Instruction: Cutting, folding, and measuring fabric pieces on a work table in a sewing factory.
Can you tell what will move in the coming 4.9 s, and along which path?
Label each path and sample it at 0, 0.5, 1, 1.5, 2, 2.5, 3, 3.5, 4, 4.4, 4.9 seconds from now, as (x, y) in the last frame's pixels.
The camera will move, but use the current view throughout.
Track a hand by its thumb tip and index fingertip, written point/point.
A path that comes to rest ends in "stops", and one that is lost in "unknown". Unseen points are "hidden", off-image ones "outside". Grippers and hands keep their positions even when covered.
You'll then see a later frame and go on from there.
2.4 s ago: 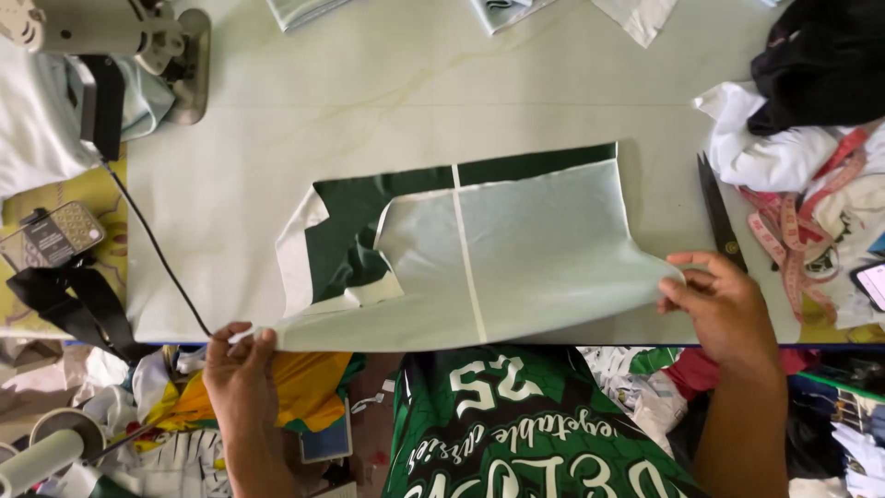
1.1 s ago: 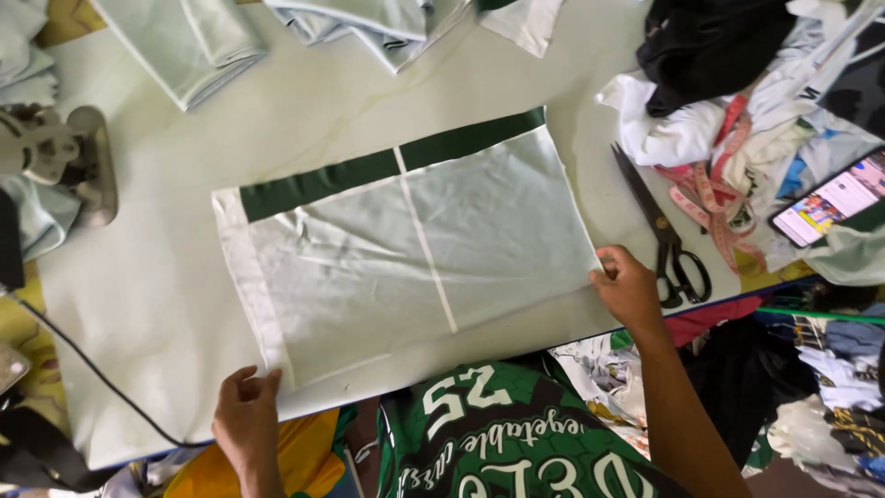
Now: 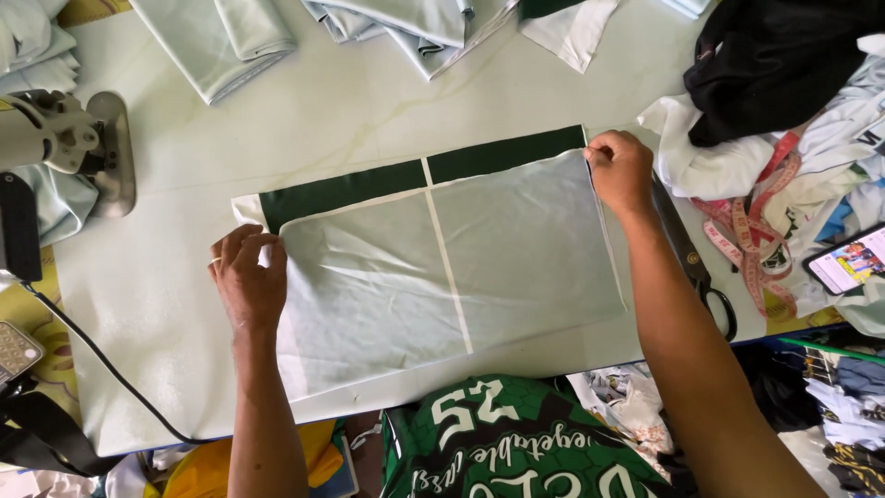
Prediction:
pale green fabric panel with wide white border: (359, 288) (360, 283) (360, 267) (369, 256) (369, 254) (368, 221) (347, 221) (342, 241) stops
pale green fabric panel with thin white edges: (526, 238) (525, 236) (517, 230) (520, 221) (519, 220) (510, 185) stops
large black tailor's scissors: (691, 259) (691, 259) (691, 259) (691, 259) (691, 259) (691, 259) (692, 260) (638, 348) (499, 351) (492, 342) (494, 349)
left hand: (274, 242)/(277, 244) (276, 244)/(279, 237) (299, 220)/(289, 189) (340, 193)/(328, 171) (337, 180)/(330, 179) (365, 165)/(337, 134) (427, 232)/(399, 192) (425, 244)/(392, 206) stops
right hand: (584, 151)/(589, 149) (582, 153)/(588, 152) (572, 141)/(580, 130) (556, 138)/(567, 119) (561, 132)/(573, 115) (505, 124)/(515, 92) (684, 306)/(697, 286) (601, 391)/(617, 395) (489, 410)/(506, 399) (488, 396)/(503, 395) (486, 399)/(511, 413)

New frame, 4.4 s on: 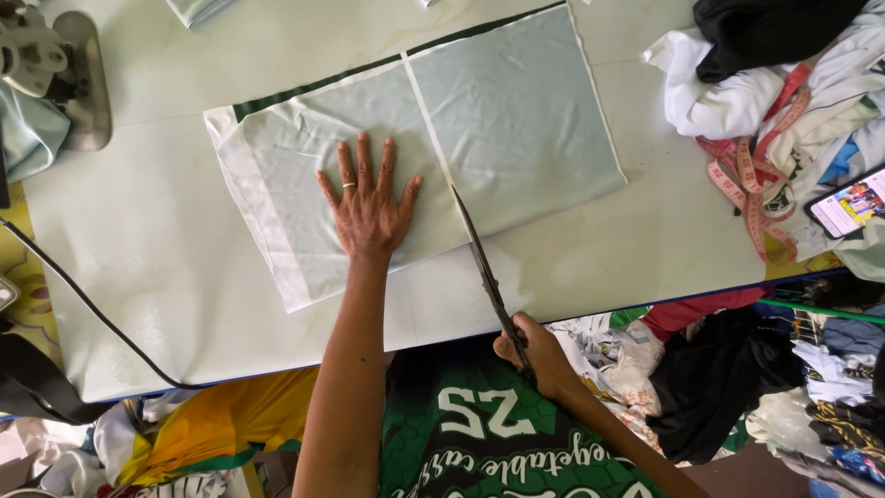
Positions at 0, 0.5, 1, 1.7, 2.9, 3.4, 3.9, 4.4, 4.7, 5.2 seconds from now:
pale green fabric panel with wide white border: (339, 180) (339, 180) (339, 180) (339, 180) (339, 180) (318, 210) (307, 236) stops
pale green fabric panel with thin white edges: (514, 122) (514, 122) (514, 122) (514, 122) (514, 122) (515, 126) (515, 132) (509, 132) (509, 132) (524, 225)
large black tailor's scissors: (492, 288) (495, 293) (484, 261) (456, 195) (438, 143) (454, 179) (427, 165) (642, 203) (685, 208) (684, 207)
left hand: (421, 178)/(389, 141) (420, 177)/(388, 140) (419, 176)/(385, 140) (418, 177)/(381, 139) (414, 180)/(375, 144) (390, 199)/(351, 158) (405, 228)/(365, 189) (368, 241)/(343, 214) (499, 262)/(498, 242) (465, 289)/(469, 298)
right hand: (489, 338)/(503, 341) (488, 341)/(512, 356) (472, 309)/(503, 325) (441, 235)/(474, 258) (428, 176)/(458, 197) (451, 212)/(483, 234) (414, 202)/(452, 220) (613, 250)/(646, 265) (657, 243)/(666, 220) (594, 286)/(577, 291)

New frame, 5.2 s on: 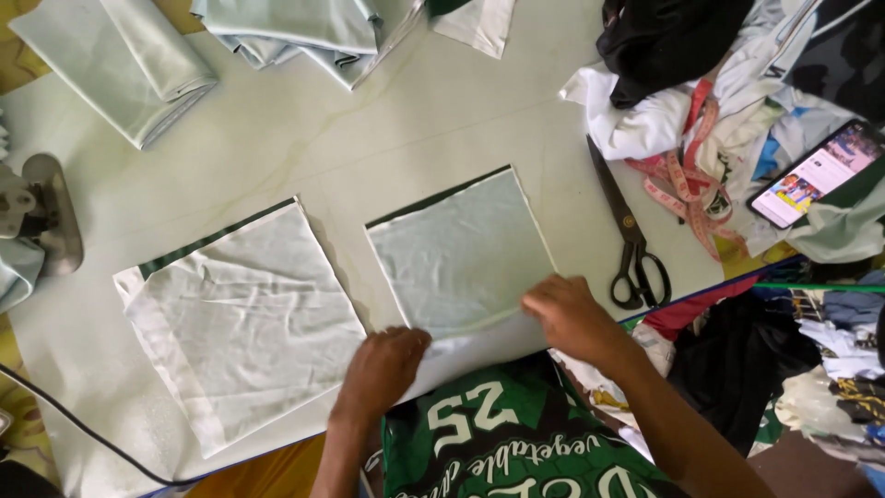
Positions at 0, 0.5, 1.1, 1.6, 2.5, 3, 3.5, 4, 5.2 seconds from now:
pale green fabric panel with wide white border: (246, 321) (246, 321) (358, 254) (404, 225) (399, 206) (380, 207) (343, 251) (329, 356) (400, 244)
pale green fabric panel with thin white edges: (467, 270) (450, 257) (507, 14) stops
left hand: (421, 341)/(428, 348) (343, 341)/(330, 304) (457, 280)/(437, 239) (319, 269)/(306, 258) (299, 214)/(305, 205) (374, 257)/(352, 223) (438, 270)/(461, 226) (289, 329)/(290, 316) (374, 347)/(375, 336)
right hand: (549, 315)/(533, 322) (472, 266)/(459, 251) (436, 155)/(429, 132) (462, 161)/(465, 155) (476, 127)/(476, 117) (518, 236)/(527, 228) (446, 258)/(453, 254) (485, 305)/(481, 299) (511, 298)/(504, 299)

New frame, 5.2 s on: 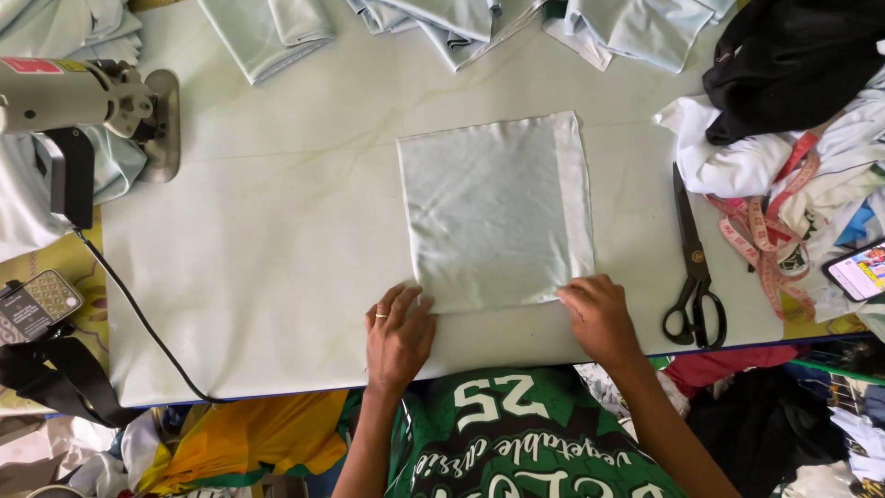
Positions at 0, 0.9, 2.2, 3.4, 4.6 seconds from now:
pale green fabric panel with wide white border: (495, 212) (492, 232) (505, 243) (500, 226) (496, 286)
left hand: (428, 312)/(432, 301) (434, 321)/(436, 316) (432, 332)/(431, 336) (418, 166)/(393, 148) (383, 232)/(374, 225)
right hand: (566, 299)/(559, 298) (593, 264)/(595, 271) (600, 283)/(604, 280) (581, 155)/(588, 141) (605, 211)/(597, 200)

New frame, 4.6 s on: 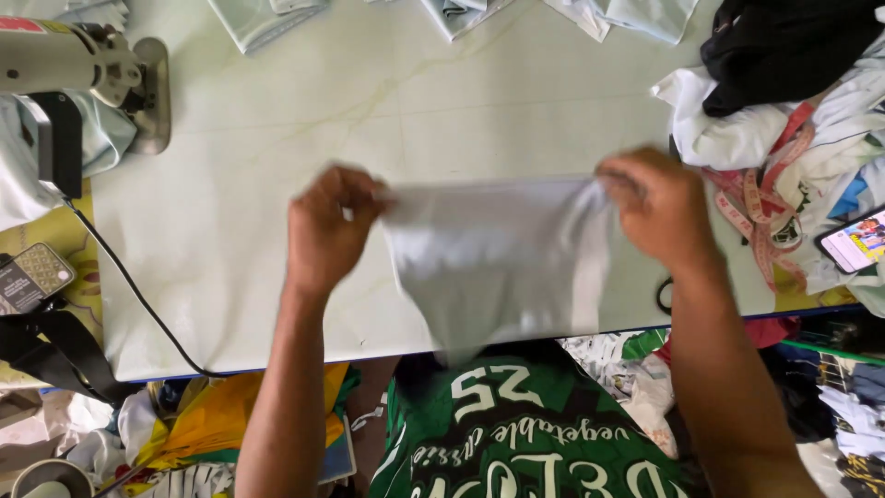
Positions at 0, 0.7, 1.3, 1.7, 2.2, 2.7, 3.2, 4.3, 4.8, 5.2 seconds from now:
pale green fabric panel with wide white border: (495, 263) (490, 199) (493, 220) (501, 223) (485, 134) (452, 157) stops
pale green fabric panel with thin white edges: (643, 17) (643, 17) (643, 17) (643, 17) (643, 17) (643, 17) (643, 17) outside outside outside
left hand: (382, 201)/(373, 194) (413, 286)/(421, 276) (413, 222)/(417, 209) (390, 291)/(402, 284) (382, 84)/(387, 67) (416, 228)/(395, 209) (420, 271)/(412, 266) (393, 143)/(342, 121) (372, 153)/(338, 129) (366, 146)/(337, 128)
right hand: (605, 181)/(598, 170) (575, 269)/(562, 261) (569, 215)/(557, 206) (656, 293)/(635, 278) (579, 75)/(573, 68) (570, 202)/(591, 189) (559, 251)/(586, 226) outside outside outside

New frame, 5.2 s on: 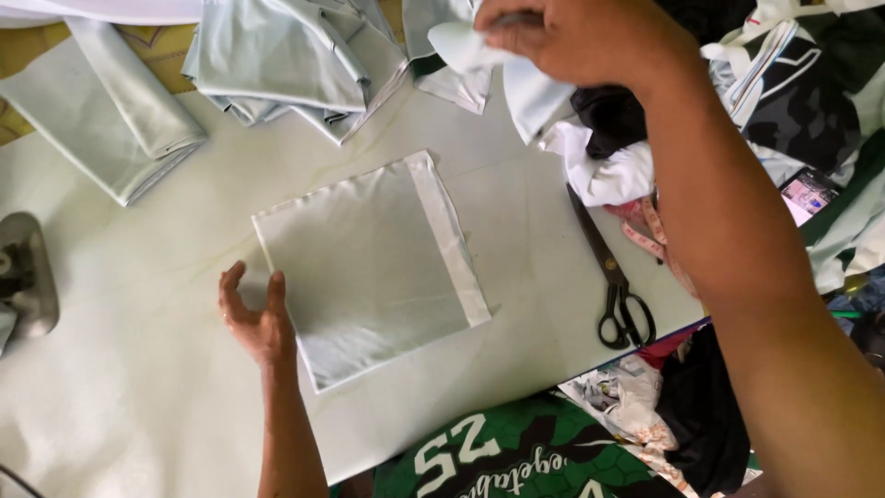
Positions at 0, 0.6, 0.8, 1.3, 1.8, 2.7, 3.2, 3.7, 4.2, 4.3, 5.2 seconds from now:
pale green fabric panel with thin white edges: (514, 69) (472, 431) (410, 400) (399, 350) (425, 380) (431, 379) (432, 377) (449, 454) (338, 310) (324, 281) (348, 285)
left hand: (276, 277)/(242, 265) (413, 409)/(412, 391) (328, 386)/(333, 369) (370, 439)/(379, 421) (390, 458)/(398, 466) (394, 468)/(381, 458) (399, 481)/(379, 465) outside (200, 360)/(187, 337) (225, 362)/(213, 342) (319, 387)/(312, 373)
right hand: (490, 32)/(483, 26) (521, 336)/(507, 335) (517, 301)/(512, 298) (502, 389)/(505, 398) (496, 320)/(504, 313) (491, 276)/(493, 263) (506, 387)/(519, 382) (548, 423)/(546, 377) (465, 206)/(479, 160) (453, 214)/(466, 170) (459, 315)/(465, 284)

